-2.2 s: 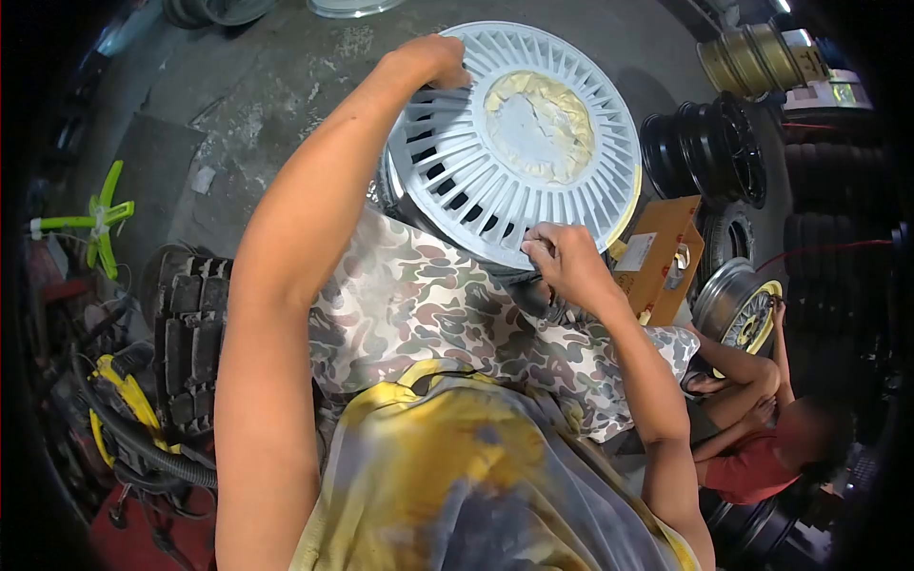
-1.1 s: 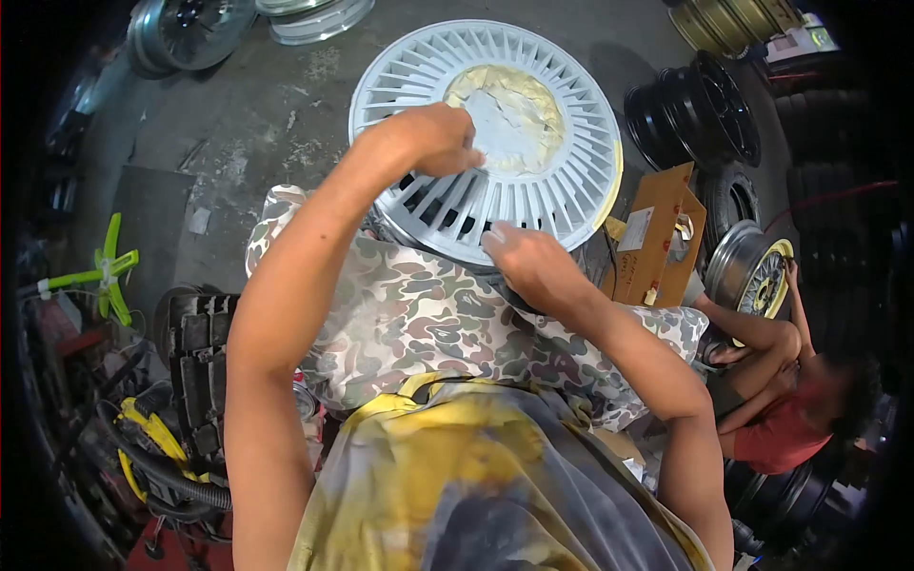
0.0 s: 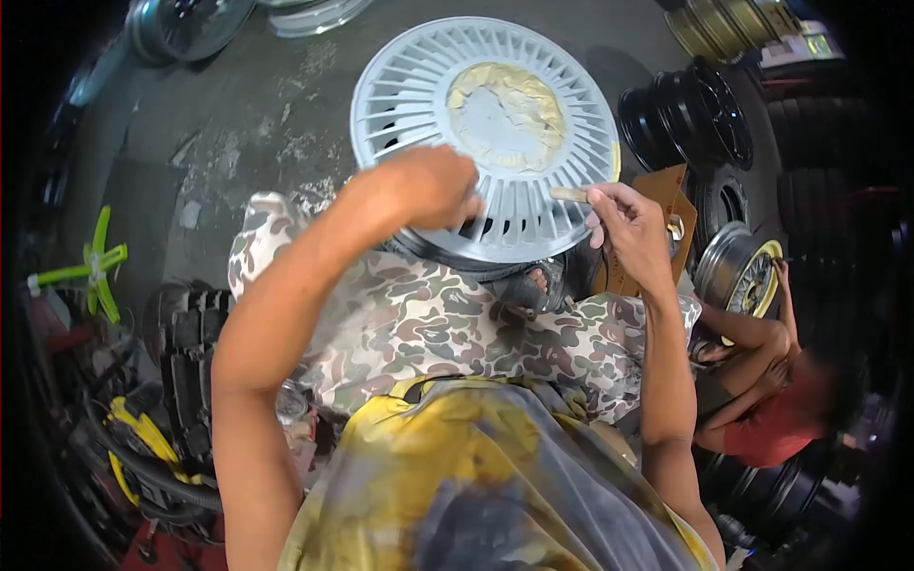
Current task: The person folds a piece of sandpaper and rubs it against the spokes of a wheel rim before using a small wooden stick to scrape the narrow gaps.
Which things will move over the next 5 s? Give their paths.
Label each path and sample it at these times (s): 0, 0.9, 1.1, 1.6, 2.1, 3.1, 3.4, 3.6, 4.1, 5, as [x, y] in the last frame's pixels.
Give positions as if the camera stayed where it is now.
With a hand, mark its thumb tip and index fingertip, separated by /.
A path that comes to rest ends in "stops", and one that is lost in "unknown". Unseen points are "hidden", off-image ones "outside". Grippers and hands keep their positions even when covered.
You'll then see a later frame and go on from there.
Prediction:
pale gray multi-spoke wheel rim with taped center: [488, 137] [503, 138] [502, 136] [504, 135] [502, 135] [514, 129] [506, 132] [501, 133] [505, 132] [516, 131]
small flat wooden stick: [580, 196] hidden hidden hidden hidden [618, 217] hidden hidden hidden [649, 174]
left hand: [475, 208]/[450, 201] [480, 278]/[472, 243] [482, 278]/[475, 245] [408, 163]/[398, 130] [390, 180]/[376, 138] [455, 161]/[442, 134] [545, 240]/[552, 225] [551, 240]/[553, 231] [549, 230]/[562, 224] [458, 59]/[455, 59]
right hand: [592, 196]/[581, 199] [592, 251]/[585, 238] [584, 253]/[578, 239] [573, 242]/[571, 234] [581, 247]/[577, 243] [624, 223]/[623, 214] [589, 218]/[594, 223] [588, 221]/[595, 226] [593, 219]/[595, 212] [658, 183]/[652, 181]

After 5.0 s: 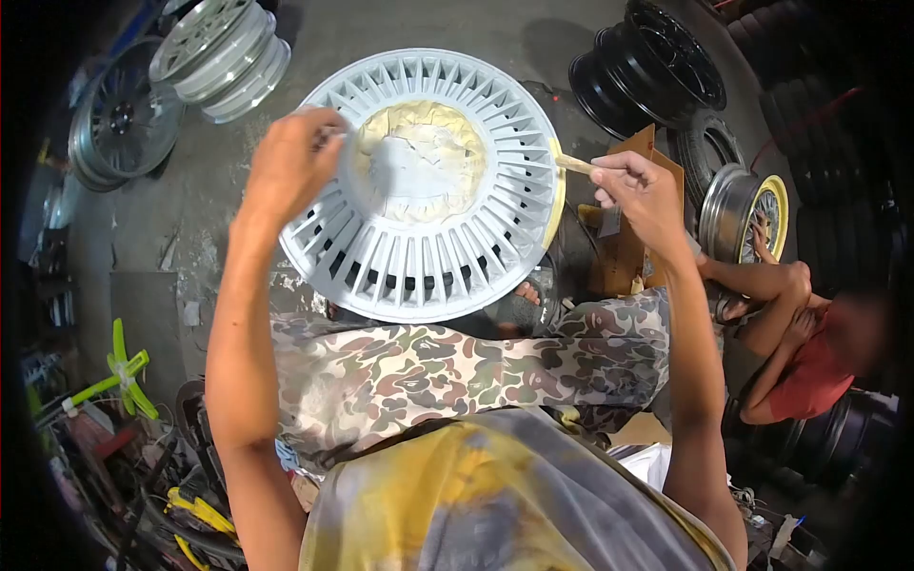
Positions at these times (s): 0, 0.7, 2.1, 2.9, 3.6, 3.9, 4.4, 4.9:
pale gray multi-spoke wheel rim with taped center: [418, 180] [409, 184] [394, 190] [398, 192] [401, 189] [401, 186] [392, 197] [379, 207]
small flat wooden stick: [584, 167] [521, 187] hidden [429, 308] [443, 290] [451, 280] [465, 263] [521, 215]
left hand: [332, 135]/[334, 132] [295, 164]/[280, 188] [355, 151]/[328, 132] [351, 153]/[330, 129] [347, 143]/[329, 115] [347, 147]/[330, 118] [351, 142]/[331, 123] [496, 248]/[490, 242]
right hand: [596, 175]/[591, 173] [529, 197]/[538, 192] [456, 308]/[449, 300] [433, 307]/[444, 304] [445, 337]/[427, 326] [437, 335]/[422, 323] [480, 263]/[474, 258] [525, 230]/[517, 221]

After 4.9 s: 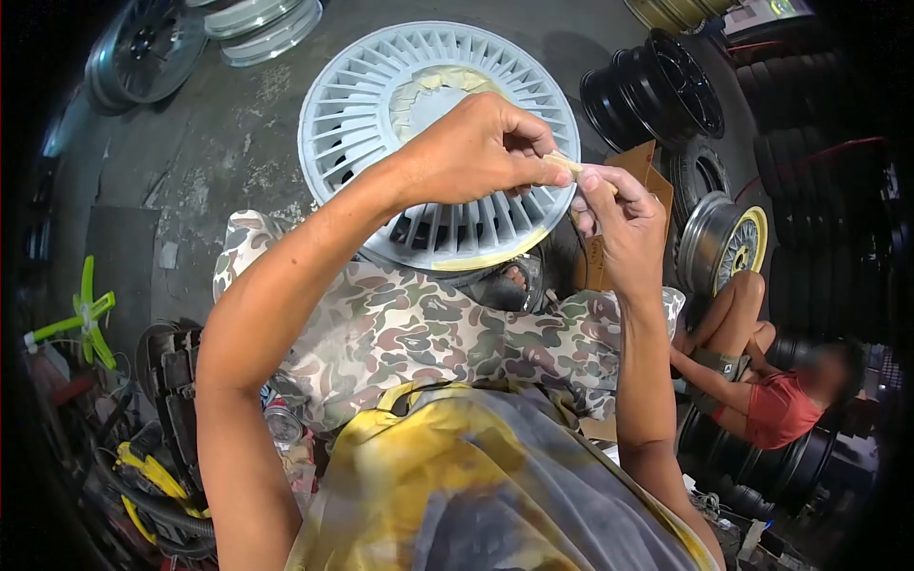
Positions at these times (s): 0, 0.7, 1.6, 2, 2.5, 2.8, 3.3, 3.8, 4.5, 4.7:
pale gray multi-spoke wheel rim with taped center: [441, 138] [441, 138] [455, 134] [455, 135] [457, 134] [452, 133] [448, 133] [440, 137] [486, 128] [473, 133]
small flat wooden stick: [577, 168] [540, 218] hidden hidden hidden hidden hidden hidden [443, 232] [574, 200]
left hand: [565, 183]/[552, 183] [494, 223]/[487, 209] [453, 294]/[448, 252] [461, 281]/[446, 254] [372, 114]/[353, 112] [373, 128]/[352, 125] [384, 124]/[358, 117] [383, 127]/[362, 118] [416, 231]/[400, 225] [411, 269]/[413, 235]
right hand: [581, 180]/[570, 175] [552, 225]/[547, 209] [505, 232]/[507, 234] [508, 230]/[505, 230] [473, 232]/[477, 230] [466, 241]/[479, 239] [441, 238]/[450, 236] [436, 240]/[446, 236] [455, 220]/[450, 235] [582, 202]/[571, 204]

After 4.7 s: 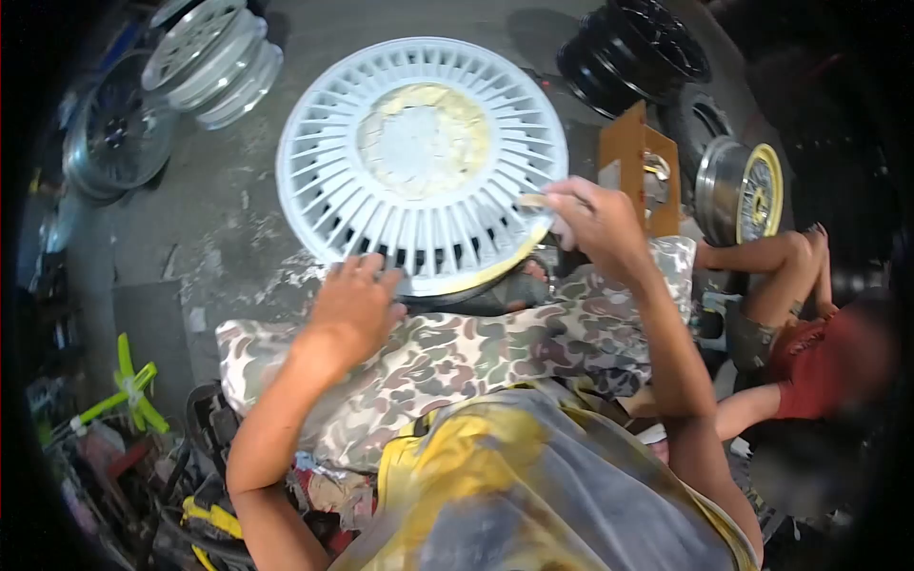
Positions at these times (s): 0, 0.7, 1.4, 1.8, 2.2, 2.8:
small flat wooden stick: [547, 201] [537, 229] [520, 272] [491, 295] [393, 246] [360, 235]
left hand: [396, 311]/[393, 275] [393, 313]/[386, 275] [483, 304]/[469, 282] [463, 322]/[448, 315] [383, 271]/[373, 265] [353, 259]/[338, 246]
right hand: [555, 204]/[547, 205] [528, 242]/[521, 235] [543, 257]/[522, 259] [542, 272]/[525, 248] [480, 71]/[488, 57] [434, 47]/[426, 38]

